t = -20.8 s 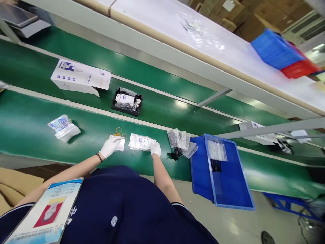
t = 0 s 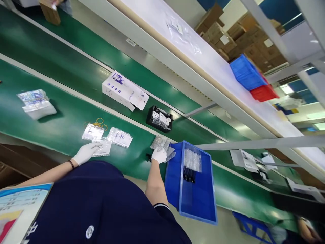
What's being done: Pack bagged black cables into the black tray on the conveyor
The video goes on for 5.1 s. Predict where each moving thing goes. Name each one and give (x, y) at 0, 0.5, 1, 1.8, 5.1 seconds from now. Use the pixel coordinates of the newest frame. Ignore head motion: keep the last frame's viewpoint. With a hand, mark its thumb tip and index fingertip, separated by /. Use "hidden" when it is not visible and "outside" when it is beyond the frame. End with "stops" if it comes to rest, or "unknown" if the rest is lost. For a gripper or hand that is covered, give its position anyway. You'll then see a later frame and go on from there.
black cable in bubble bag: (160, 145) (150, 143) (114, 132) (99, 130) (96, 135)
white leaflet in clear bag: (102, 147) (100, 145) (110, 146) (100, 146) hidden
left hand: (98, 147)/(100, 146) (98, 144)/(103, 141) (111, 128)/(113, 132) (99, 132)/(102, 129) (98, 132)/(102, 133)
right hand: (157, 148)/(162, 148) (148, 138)/(151, 135) (114, 133)/(123, 122) (99, 131)/(107, 134) (101, 148)/(93, 145)

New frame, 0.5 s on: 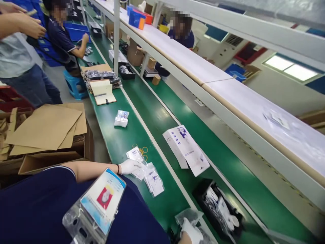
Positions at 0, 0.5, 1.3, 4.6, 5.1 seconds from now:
black cable in bubble bag: (187, 219) (159, 170) (150, 159) (145, 161) (154, 167)
white leaflet in clear bag: (139, 171) (148, 180) (142, 173) hidden hidden
left hand: (138, 169)/(143, 169) (159, 165)/(158, 169) (150, 162)/(152, 160) (147, 159)/(149, 162) unknown
right hand: (188, 210)/(193, 209) (161, 172)/(171, 168) (151, 160)/(153, 167) (142, 175)/(139, 168) unknown

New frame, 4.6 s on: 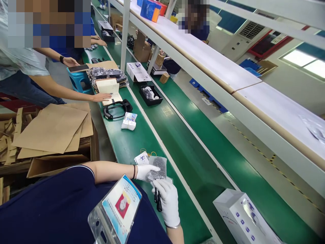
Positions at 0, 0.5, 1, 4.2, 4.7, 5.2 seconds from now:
black cable in bubble bag: (158, 172) (168, 179) (178, 185) (196, 149) hidden hidden
white leaflet in clear bag: hidden hidden (160, 180) (180, 133) (179, 135) (188, 133)

